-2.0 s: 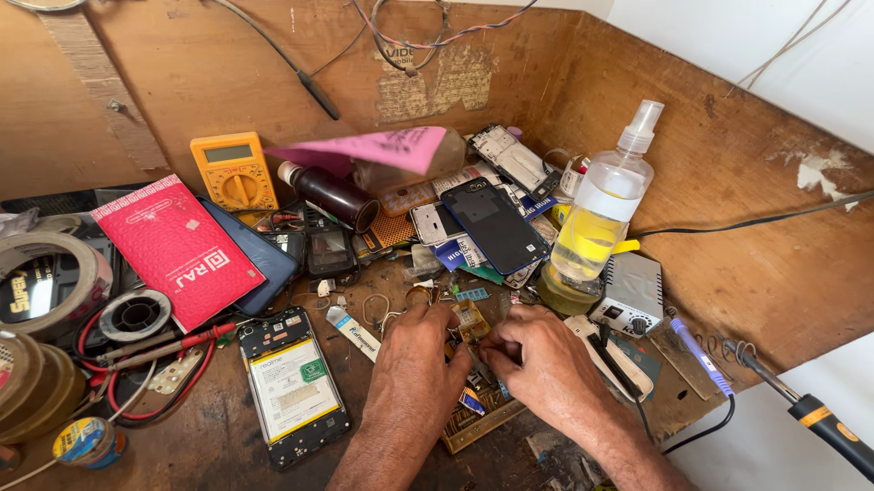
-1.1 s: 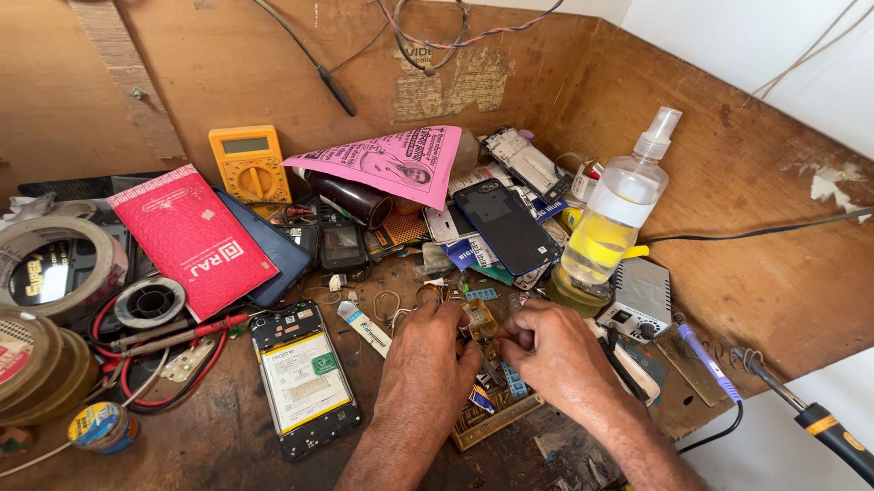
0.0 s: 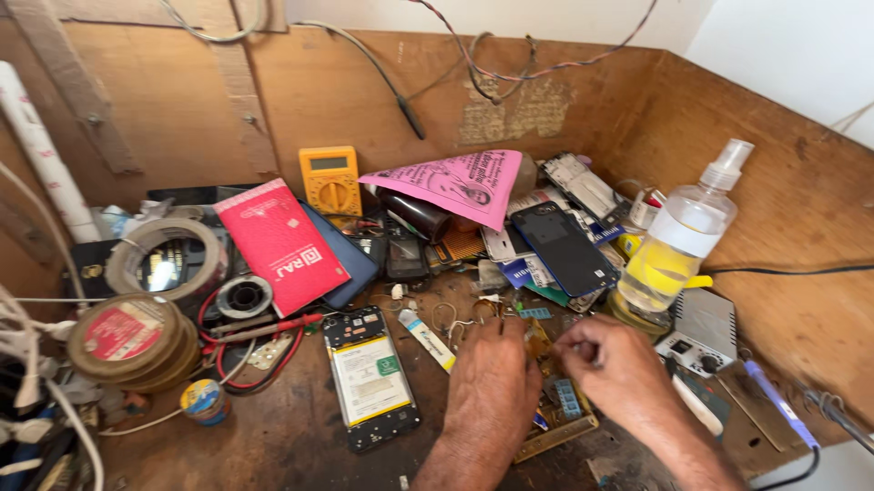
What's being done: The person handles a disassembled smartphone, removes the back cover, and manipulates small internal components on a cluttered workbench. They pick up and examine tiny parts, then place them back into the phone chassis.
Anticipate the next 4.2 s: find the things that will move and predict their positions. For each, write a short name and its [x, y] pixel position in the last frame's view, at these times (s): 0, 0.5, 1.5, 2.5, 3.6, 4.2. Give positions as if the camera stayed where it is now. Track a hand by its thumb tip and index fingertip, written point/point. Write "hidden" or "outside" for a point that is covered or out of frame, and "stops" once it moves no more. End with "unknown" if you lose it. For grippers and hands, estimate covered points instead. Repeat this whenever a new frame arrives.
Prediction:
tiny phone button part: [557, 349] [494, 347] [458, 363] [442, 362] [409, 343] [399, 340]
left hand: [527, 369]/[517, 330] [472, 349]/[471, 323] [447, 365]/[433, 340] [431, 364]/[415, 342] [395, 344]/[380, 323] [385, 347]/[369, 325]
right hand: [564, 355]/[563, 349] [512, 345]/[500, 345] [469, 364]/[462, 360] [457, 367]/[452, 360] [419, 341]/[412, 337] [409, 344]/[405, 340]

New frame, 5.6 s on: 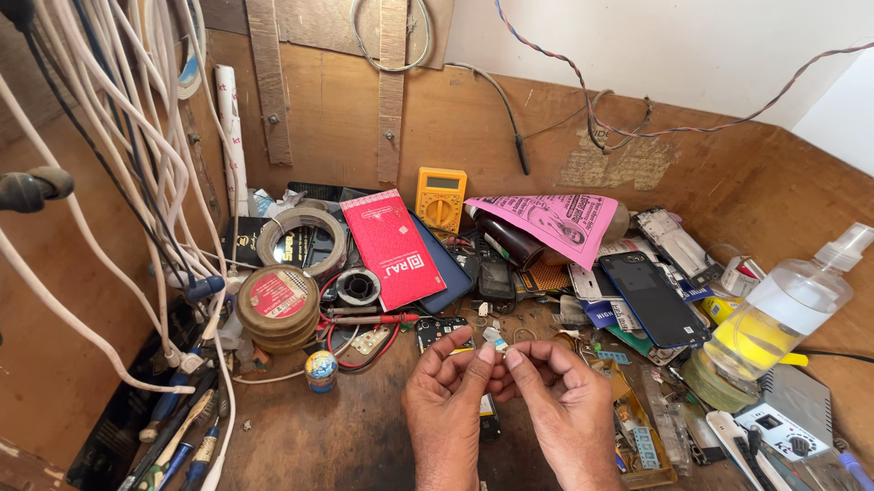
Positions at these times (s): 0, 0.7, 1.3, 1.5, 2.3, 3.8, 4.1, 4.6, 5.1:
tiny phone button part: [500, 348] [504, 352] [503, 345] [563, 333] [488, 340] [487, 335] [487, 326] [482, 340] [493, 341]
left hand: [488, 350]/[473, 333] [492, 353]/[471, 336] [492, 338]/[472, 322] [478, 330]/[457, 316] [463, 331]/[442, 312] [459, 335]/[437, 317] [466, 335]/[443, 318] stops
right hand: [515, 358]/[508, 352] [513, 361]/[506, 362] [514, 349]/[505, 351] [569, 338]/[556, 340] [496, 351]/[500, 338] [491, 341]/[497, 339] [492, 334]/[492, 327] [490, 341]/[490, 322] [501, 356]/[500, 344]

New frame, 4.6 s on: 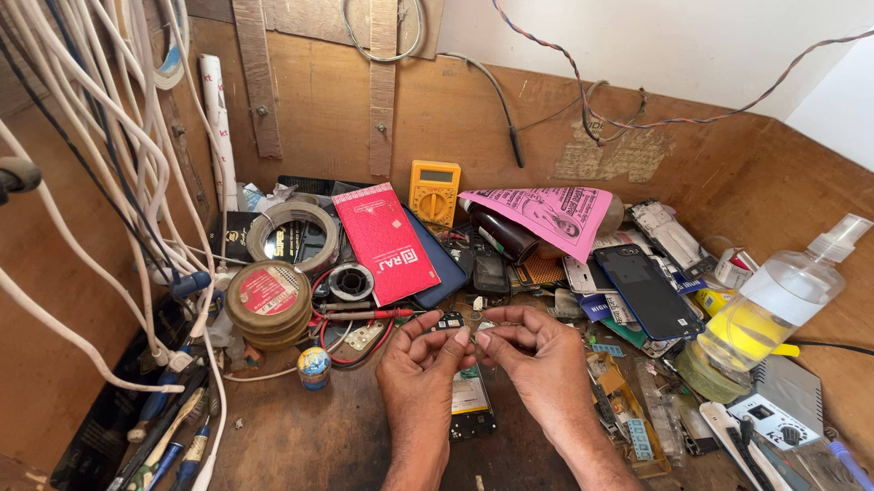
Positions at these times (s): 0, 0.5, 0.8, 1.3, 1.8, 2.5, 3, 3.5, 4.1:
dark blue phone back cover: [647, 292] [647, 292] [647, 292] [647, 292] [647, 292] [662, 306] [639, 288] [505, 378] [459, 383]
tiny phone button part: [475, 337] [487, 338] [494, 339] [510, 339] [633, 341] [687, 364] [685, 361] [548, 330] [462, 348]
left hand: [463, 333]/[440, 317] [463, 333]/[440, 317] [466, 334]/[443, 320] [505, 333]/[482, 319] [603, 290]/[576, 285] [640, 285]/[588, 253] [630, 271]/[605, 265] [491, 369]/[479, 350] [459, 379]/[444, 363]
right hand: [484, 338]/[484, 319] [495, 353]/[494, 341] [501, 351]/[503, 335] [517, 351]/[519, 339] [641, 351]/[636, 345] [685, 374]/[677, 371] [690, 376]/[680, 370] [557, 338]/[556, 334] [476, 356]/[477, 346]

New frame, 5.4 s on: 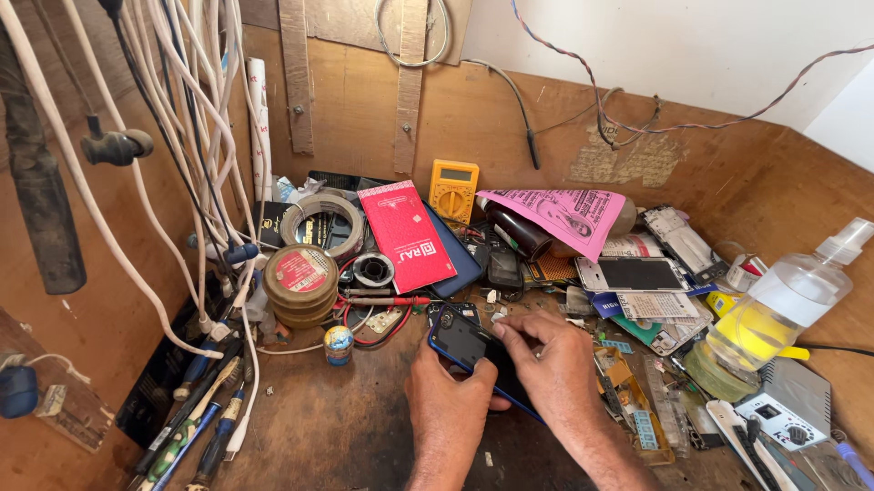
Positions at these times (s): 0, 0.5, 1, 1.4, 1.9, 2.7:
right hand: [500, 331]/[503, 323] [488, 334]/[492, 323] [486, 334]/[489, 325] [492, 327]/[493, 319] [484, 339]/[485, 324] [485, 339]/[486, 326]

